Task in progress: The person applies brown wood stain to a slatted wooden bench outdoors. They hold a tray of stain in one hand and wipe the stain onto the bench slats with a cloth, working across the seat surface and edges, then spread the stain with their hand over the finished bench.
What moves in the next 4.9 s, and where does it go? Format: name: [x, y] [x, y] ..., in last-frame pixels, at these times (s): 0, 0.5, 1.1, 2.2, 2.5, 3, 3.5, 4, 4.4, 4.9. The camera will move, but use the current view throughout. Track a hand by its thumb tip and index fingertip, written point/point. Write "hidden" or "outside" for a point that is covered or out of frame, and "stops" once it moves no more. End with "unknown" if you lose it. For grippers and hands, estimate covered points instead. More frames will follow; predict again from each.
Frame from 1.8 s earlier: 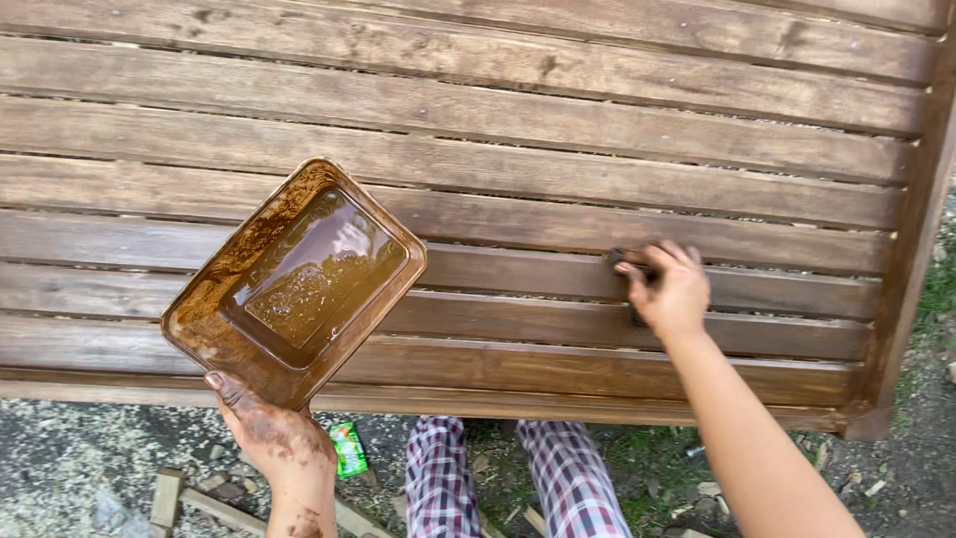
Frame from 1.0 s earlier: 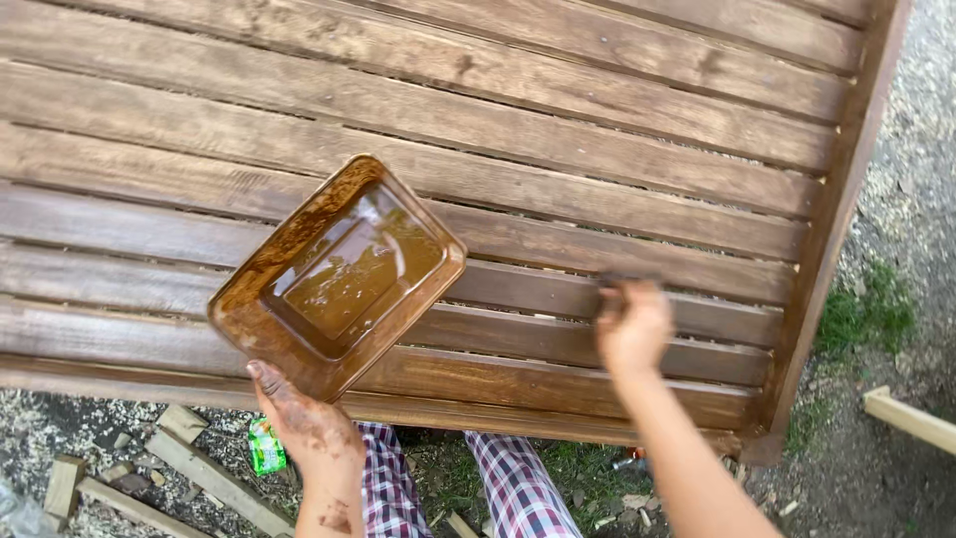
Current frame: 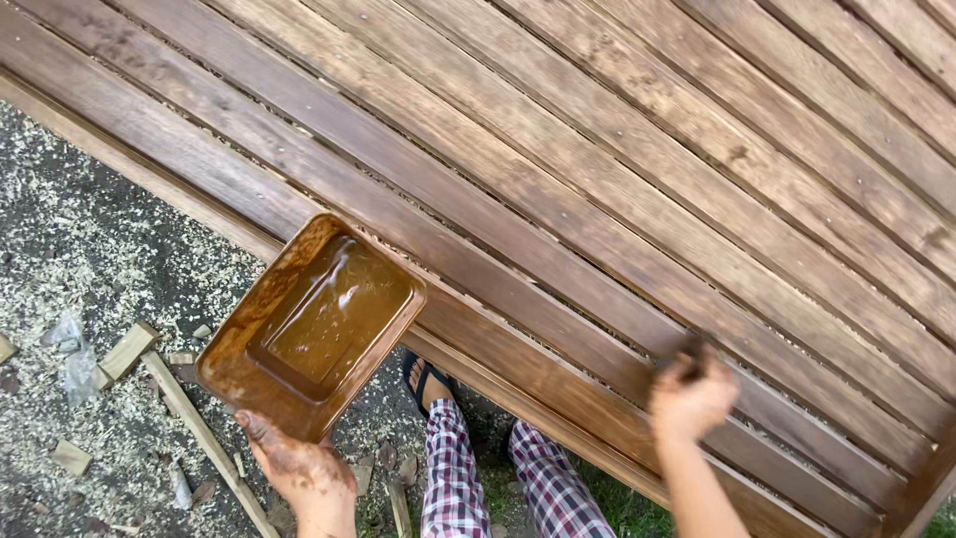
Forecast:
rectangular plastic stain tray: [312, 324] [304, 321] [458, 311] [398, 266] [357, 245] [430, 243] [567, 271] [660, 304] [692, 306] [663, 288]
dark stain-soaked cloth: [689, 357] [425, 186] [504, 282] [757, 352] [571, 235] [788, 400] [657, 320] [732, 400] [837, 473] [862, 457]
left hand: [255, 425]/[237, 401] [275, 411]/[218, 391] [395, 352]/[391, 322] [351, 369]/[293, 301] [303, 355]/[255, 293] [337, 311]/[349, 283] [496, 329]/[478, 296] [602, 351]/[573, 315] [639, 350]/[604, 313] [613, 344]/[577, 303]
right hand: [718, 365]/[713, 354] [427, 212]/[414, 171] [493, 311]/[495, 286] [778, 358]/[778, 352] [562, 269]/[580, 235] [767, 406]/[794, 390] [649, 356]/[651, 312] [707, 409]/[744, 378] [799, 481]/[826, 466] [841, 469]/[861, 456]

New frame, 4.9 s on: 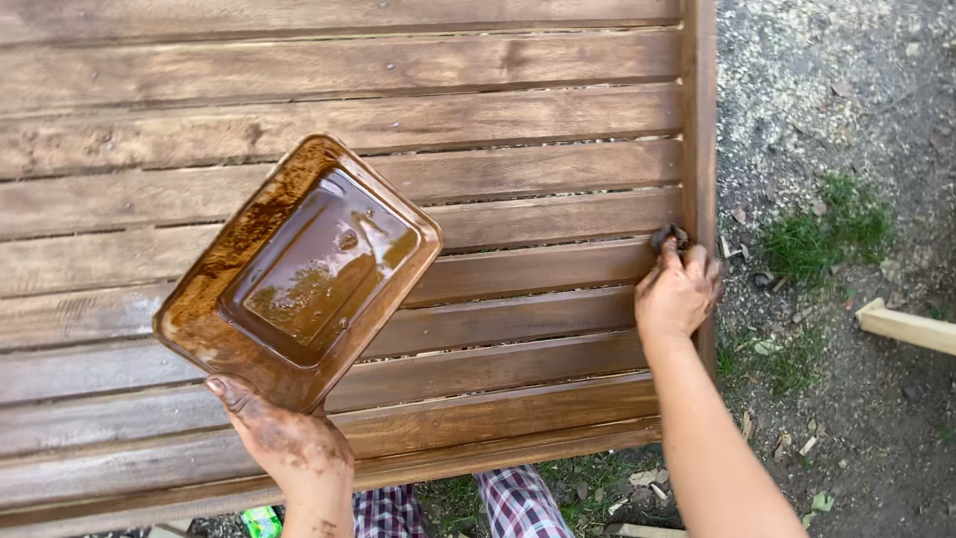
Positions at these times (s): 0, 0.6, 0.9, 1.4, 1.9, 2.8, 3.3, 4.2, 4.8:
rectangular plastic stain tray: [299, 273] [79, 388] outside outside outside outside outside outside outside
dark stain-soaked cloth: [671, 244] [346, 253] [64, 263] [347, 269] [132, 260] [334, 272] outside outside outside
left hand: [219, 392]/[224, 351] [4, 535]/[21, 499] outside outside outside outside outside outside outside
right hand: [661, 266]/[669, 243] [331, 296]/[346, 238] [77, 325]/[60, 255] [380, 311]/[330, 283] [172, 299]/[116, 260] [319, 306]/[316, 263] [4, 338]/outside outside outside

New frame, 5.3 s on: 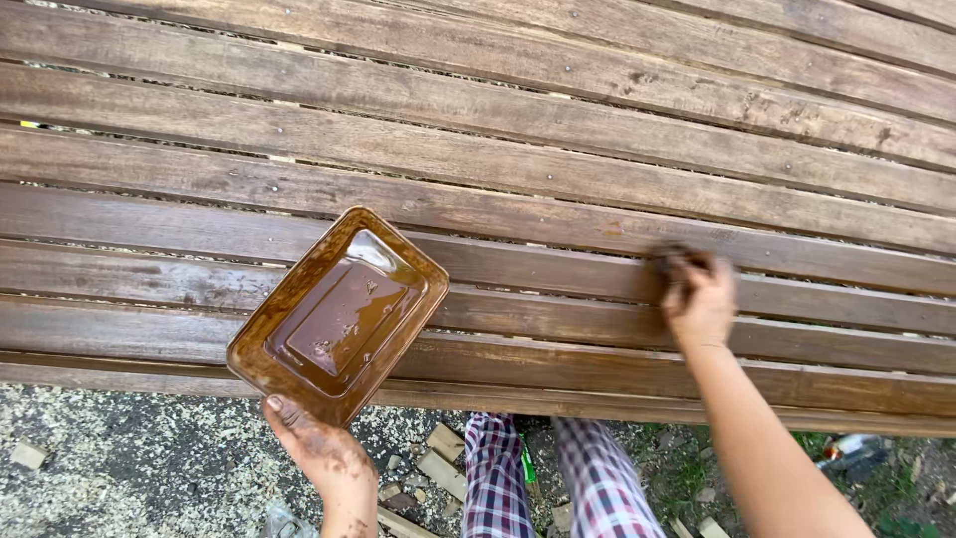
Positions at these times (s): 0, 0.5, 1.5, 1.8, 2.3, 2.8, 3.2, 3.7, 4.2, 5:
rectangular plastic stain tray: [339, 317] [340, 315] [337, 269] [323, 266] [200, 296] [77, 301] [139, 292] [124, 294] [214, 260] [210, 271]
dark stain-soaked cloth: [677, 267] [463, 226] [464, 207] [664, 241] [469, 209] [344, 193] [512, 208] [260, 185] [534, 205] [272, 210]
left hand: [322, 417]/[262, 398] [300, 409]/[269, 390] [282, 373]/[273, 355] [270, 370]/[264, 355] [134, 414]/[125, 390] [10, 419]/outside [38, 388]/[51, 372] [46, 399]/[28, 393] [125, 325]/[128, 305] [138, 335]/[129, 309]
right hand: [682, 284]/[673, 254] [470, 262]/[444, 202] [434, 255]/[444, 194] [626, 271]/[662, 219] [402, 238]/[466, 191] [325, 256]/[338, 188] [457, 202]/[532, 176] [251, 247]/[255, 183] [530, 224]/[534, 200] [289, 237]/[282, 216]

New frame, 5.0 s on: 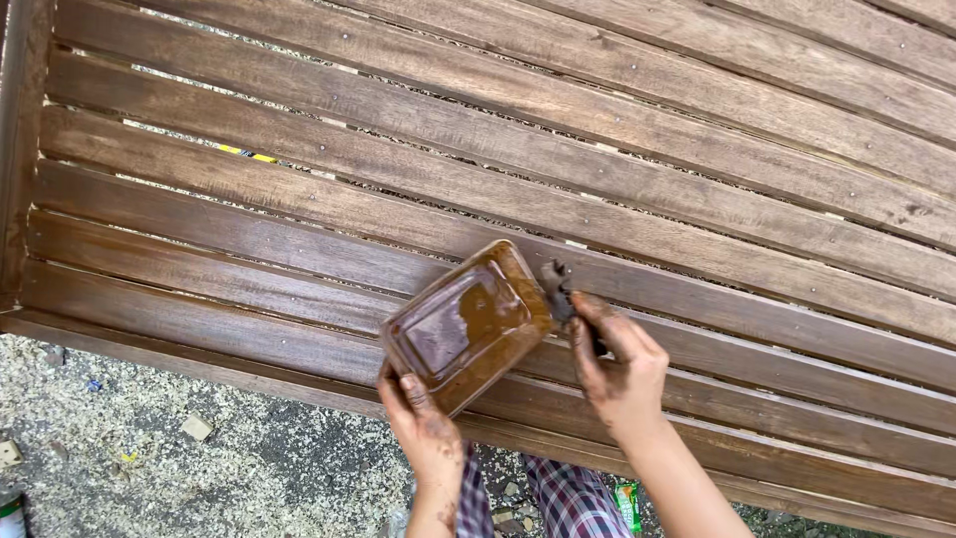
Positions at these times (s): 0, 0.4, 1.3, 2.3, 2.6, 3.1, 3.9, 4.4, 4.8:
rectangular plastic stain tray: [468, 327] [275, 336] [191, 308] [132, 318] [123, 331] [153, 316] [167, 306] [199, 252] [166, 248]
dark stain-soaked cloth: [562, 294] [400, 237] [563, 274] [424, 239] [241, 177] [468, 232] [316, 191] [210, 208] [188, 119]
left hand: [413, 381]/[396, 351] [205, 430]/[208, 391] [86, 388]/[109, 362] [15, 414]/[65, 387] [15, 431]/[60, 410] [56, 417]/[101, 391] [96, 381]/[117, 381] [118, 307]/[147, 295] [73, 300]/[104, 287]
right hand: [574, 322]/[574, 303] [401, 265]/[388, 227] [532, 259]/[598, 242] [391, 258]/[425, 216] [236, 217]/[236, 174] [446, 276]/[455, 221] [357, 221]/[304, 190] [244, 245]/[213, 205] [208, 143]/[190, 104]

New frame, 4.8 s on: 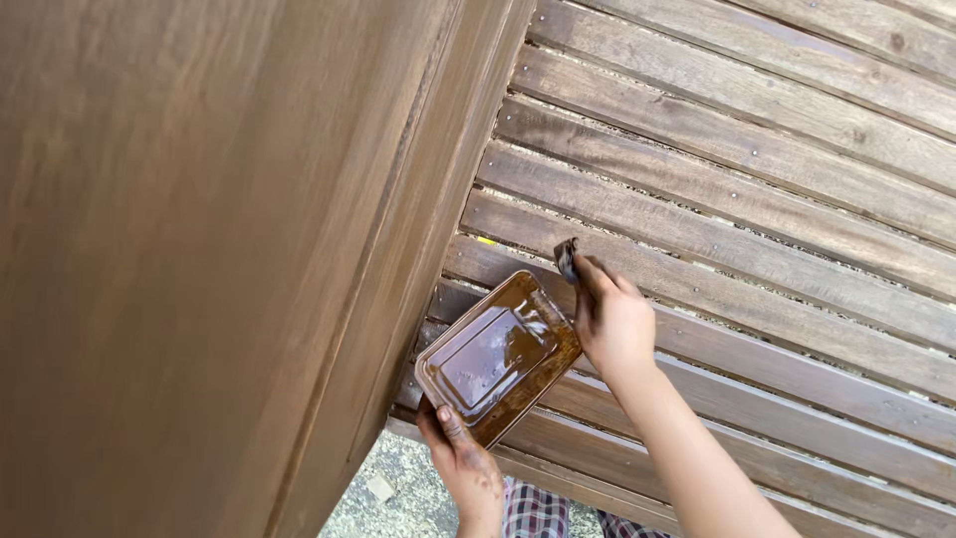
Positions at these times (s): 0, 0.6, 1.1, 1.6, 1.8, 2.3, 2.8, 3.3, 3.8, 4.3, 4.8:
rectangular plastic stain tray: [499, 359] [481, 397] [487, 402] [463, 419] [470, 406] [467, 414] [455, 408] [516, 376] [647, 394] [763, 414] [805, 429]
dark stain-soaked cloth: [569, 260] [604, 258] [706, 312] [529, 234] [638, 278] [685, 298] [558, 241] [749, 324] [934, 404] outside [823, 395]
left hand: [442, 409]/[434, 387] [410, 446]/[399, 419] [414, 445]/[405, 417] [389, 468]/[377, 442] [395, 451]/[381, 428] [392, 455]/[374, 433] [386, 451]/[365, 430] [448, 416]/[416, 392] [599, 429]/[559, 396] [741, 463]/[690, 403] [777, 443]/[740, 407]
right hand: [584, 282]/[577, 249] [614, 302]/[592, 252] [642, 330]/[689, 278] [480, 277]/[490, 221] [575, 301]/[610, 253] [620, 286]/[686, 247] [507, 284]/[521, 230] [683, 355]/[708, 301] [855, 422]/[892, 374] [938, 443]/outside [808, 432]/[817, 396]

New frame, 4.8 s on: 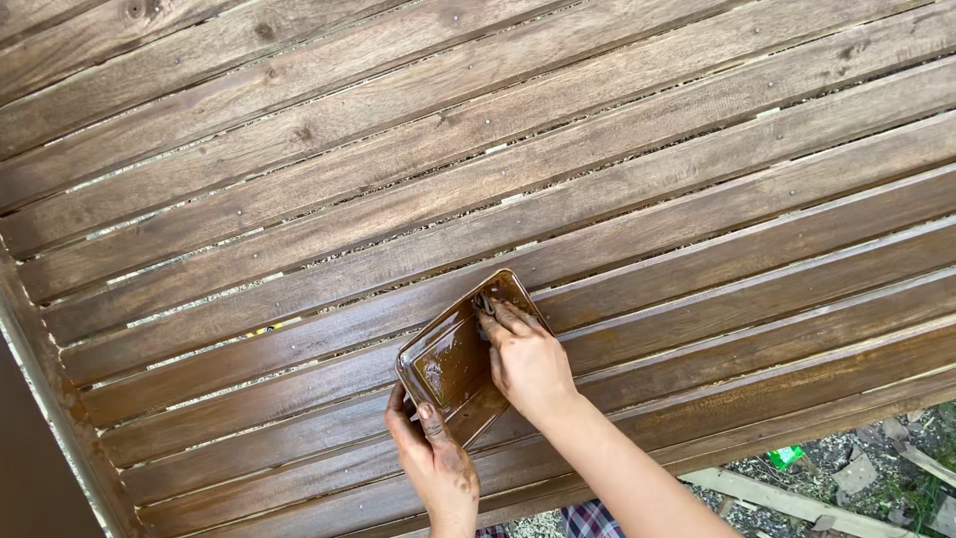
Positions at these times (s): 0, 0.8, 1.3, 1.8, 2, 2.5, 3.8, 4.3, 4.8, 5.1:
rectangular plastic stain tray: [472, 357] [340, 402] [332, 415] [341, 397] [419, 363] [602, 310] [605, 318] [562, 321] [533, 334] [566, 324]
dark stain-soaked cloth: [490, 308] [514, 281] [621, 228] [433, 278] [555, 239] [827, 162] [679, 233] outside [665, 206] [666, 223]
left hand: [423, 402]/[405, 380] [296, 501]/[277, 494] outside/[268, 494] [294, 497]/[268, 468] [362, 448]/[349, 413] [578, 381]/[534, 352] [646, 426]/[548, 385] [582, 419]/[499, 397] [508, 423]/[469, 413] [544, 416]/[491, 392]
right hand: [498, 348]/[482, 314] [513, 314]/[482, 277] [561, 232]/[613, 189] [425, 332]/[399, 282] [531, 299]/[526, 240] [774, 224]/[788, 157] [673, 264]/[646, 218] [933, 143]/outside [623, 249]/[635, 186] [673, 267]/[631, 219]

